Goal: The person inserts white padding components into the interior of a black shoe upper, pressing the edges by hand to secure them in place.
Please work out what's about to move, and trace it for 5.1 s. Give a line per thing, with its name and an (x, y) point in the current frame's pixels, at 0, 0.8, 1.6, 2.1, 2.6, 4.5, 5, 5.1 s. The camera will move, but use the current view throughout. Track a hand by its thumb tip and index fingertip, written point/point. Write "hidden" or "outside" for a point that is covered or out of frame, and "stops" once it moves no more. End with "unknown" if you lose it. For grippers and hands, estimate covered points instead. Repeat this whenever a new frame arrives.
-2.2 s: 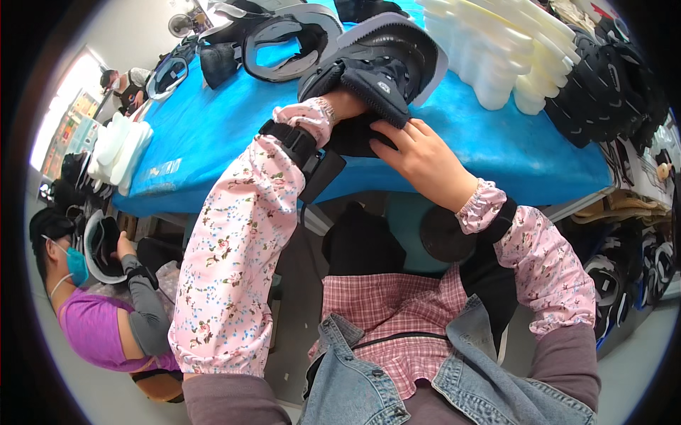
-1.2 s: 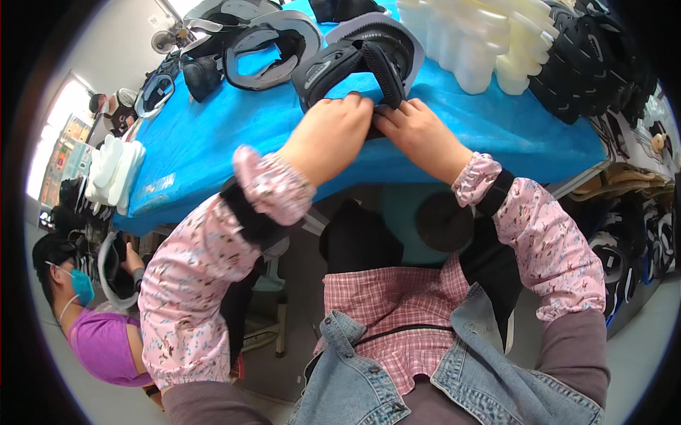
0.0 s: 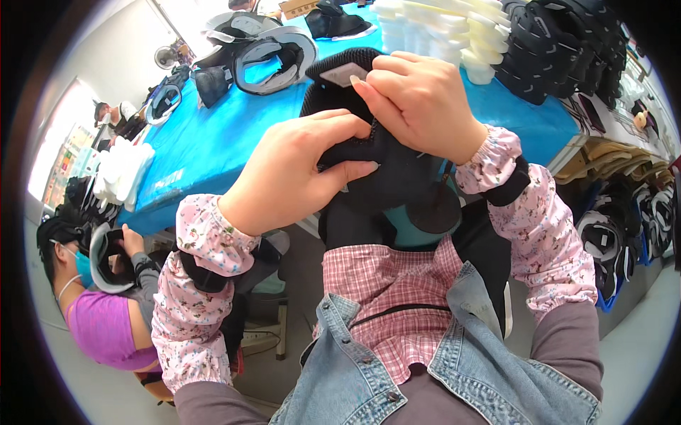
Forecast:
black shoe upper with grey trim: (372, 138) (405, 219) (333, 172) (354, 167) (358, 178) (330, 211) (376, 302) (379, 308)
left hand: (367, 168)/(356, 133) (378, 220)/(375, 215) (332, 213)/(329, 190) (328, 199)/(339, 191) (324, 195)/(342, 197) (259, 227)/(271, 235) (329, 281)/(335, 288) (331, 278)/(339, 289)
right hand: (358, 88)/(377, 89) (321, 157)/(347, 144) (349, 186)/(333, 181) (357, 187)/(356, 167) (369, 175)/(364, 165) (362, 179)/(365, 135) (390, 291)/(371, 279) (402, 309)/(371, 300)

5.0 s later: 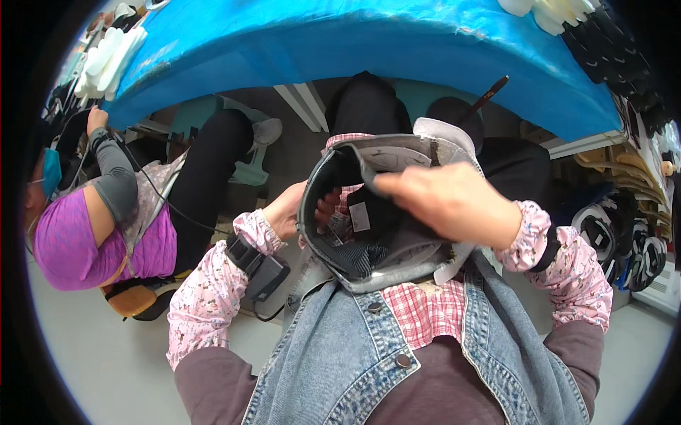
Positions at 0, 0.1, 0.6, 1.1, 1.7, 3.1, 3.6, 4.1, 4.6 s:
black shoe upper with grey trim: (383, 212) (384, 221) (403, 229) (405, 218) (400, 238) (409, 234) (409, 239) (419, 230) (422, 220)
left hand: (327, 177)/(333, 186) (330, 174)/(338, 188) (341, 168)/(364, 181) (350, 180)/(373, 187) (349, 171)/(366, 188) (379, 187)/(385, 191) (372, 188)/(379, 204) (380, 172)/(385, 196) (364, 179)/(374, 148)
right hand: (408, 203)/(389, 182) (417, 228)/(384, 208) (394, 197)/(423, 179) (384, 257)/(379, 245) (386, 209)/(391, 174) (385, 189)/(389, 179) (374, 198)/(383, 183) (377, 172)/(384, 153) (385, 159)/(392, 145)

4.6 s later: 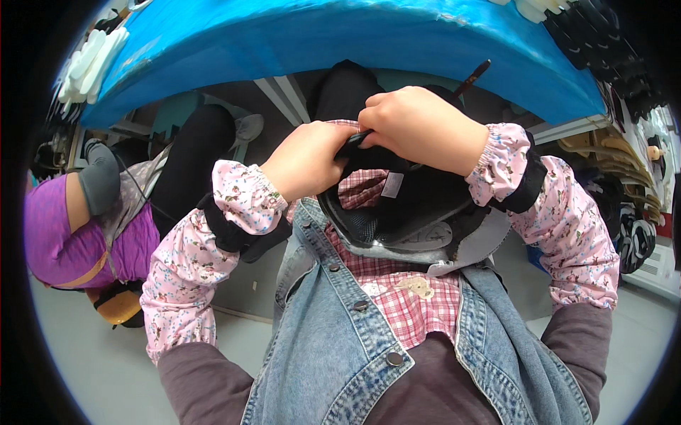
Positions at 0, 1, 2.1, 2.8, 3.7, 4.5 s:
black shoe upper with grey trim: (410, 202) (403, 186) (399, 177) (405, 158) (380, 191) (380, 183)
left hand: (349, 162)/(358, 132) (350, 170)/(349, 159) (373, 153)/(357, 144) (384, 100)/(343, 124) (378, 158)/(373, 131) (365, 146)/(412, 121)
right hand: (370, 140)/(377, 127) (390, 184)/(398, 173) (439, 147)/(451, 116) (475, 98)/(502, 75) (436, 169)/(429, 136) (449, 195)/(448, 171)

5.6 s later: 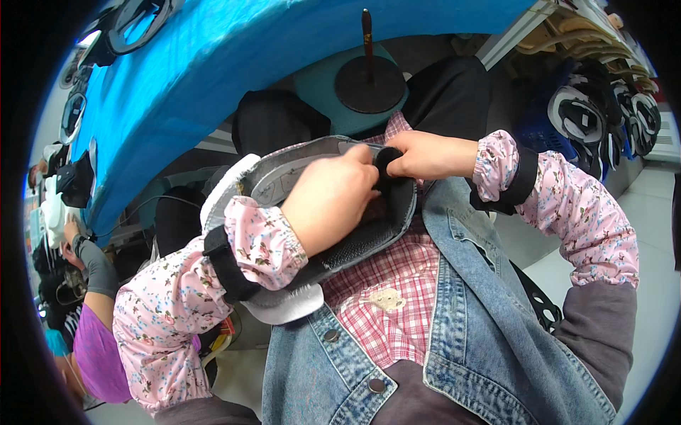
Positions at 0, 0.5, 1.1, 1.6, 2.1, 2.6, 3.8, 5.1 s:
black shoe upper with grey trim: (317, 218) (328, 222) (324, 224) (321, 225) (311, 217) (310, 216) (333, 218) (335, 207)
left hand: (371, 192)/(364, 185) (373, 172)/(358, 158) (359, 178)/(358, 155) (355, 181)/(369, 163) (324, 186)/(329, 159) (338, 172)/(338, 150) (386, 193)/(384, 188) (372, 154)/(361, 149)
right hand: (388, 170)/(387, 172) (393, 184)/(391, 177) (405, 203)/(381, 174) (385, 191)/(371, 166) (381, 200)/(364, 145) (380, 167)/(368, 137) (412, 185)/(395, 183) (393, 169)/(391, 168)

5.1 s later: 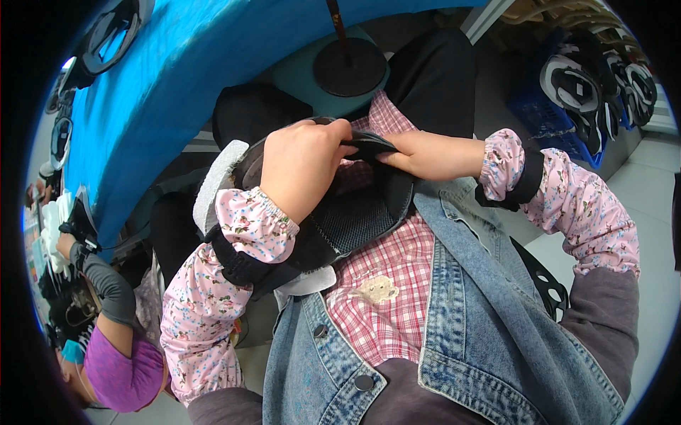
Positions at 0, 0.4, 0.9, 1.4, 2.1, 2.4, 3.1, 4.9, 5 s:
black shoe upper with grey trim: (317, 202) (317, 202) (314, 195) (306, 193) (318, 181) (313, 166) (310, 172) outside outside
left hand: (348, 145)/(336, 141) (346, 139)/(330, 122) (334, 139)/(320, 118) (316, 138)/(306, 132) (315, 129)/(302, 114) (309, 152)/(276, 120) (313, 158)/(299, 145) (180, 14)/outside (179, 33)/(159, 15)
right hand: (373, 156)/(372, 154) (380, 155)/(380, 155) (354, 136)/(373, 132) (341, 135)/(331, 121) (342, 133)/(353, 122) (349, 118)/(366, 111) (357, 134)/(378, 125) (207, 24)/(229, 47) (198, 50)/(224, 65)

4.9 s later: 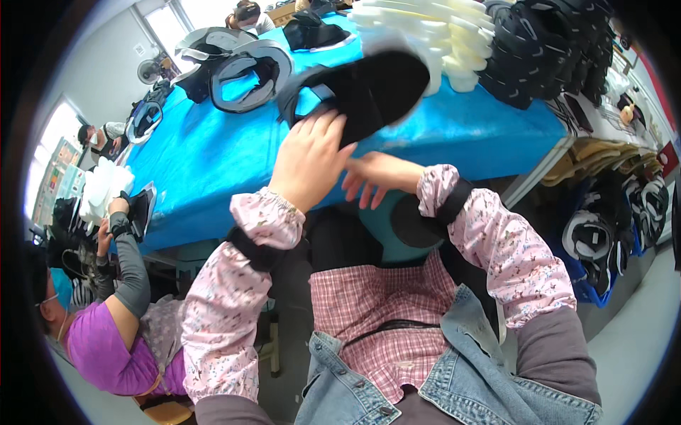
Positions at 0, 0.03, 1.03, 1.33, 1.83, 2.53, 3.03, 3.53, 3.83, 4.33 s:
black shoe upper with grey trim: (360, 93) (357, 104) (356, 102) (354, 110) (368, 94) (289, 112) (314, 92) (296, 74) (304, 60) (303, 50)
left hand: (349, 138)/(343, 109) (334, 146)/(325, 118) (350, 145)/(339, 117) (353, 176)/(344, 147) (306, 117)/(309, 108) (318, 166)/(301, 129) (329, 157)/(319, 145) (291, 151)/(288, 135) (291, 124)/(287, 111) (260, 105)/(254, 94)
right hand: (351, 149)/(356, 174) (336, 165)/(347, 185) (359, 150)/(365, 111) (362, 159)/(365, 113) (325, 128)/(321, 116) (335, 154)/(326, 130) (326, 133)/(322, 94) (321, 108)/(314, 105) (299, 124)/(297, 117) (296, 123)/(287, 112)

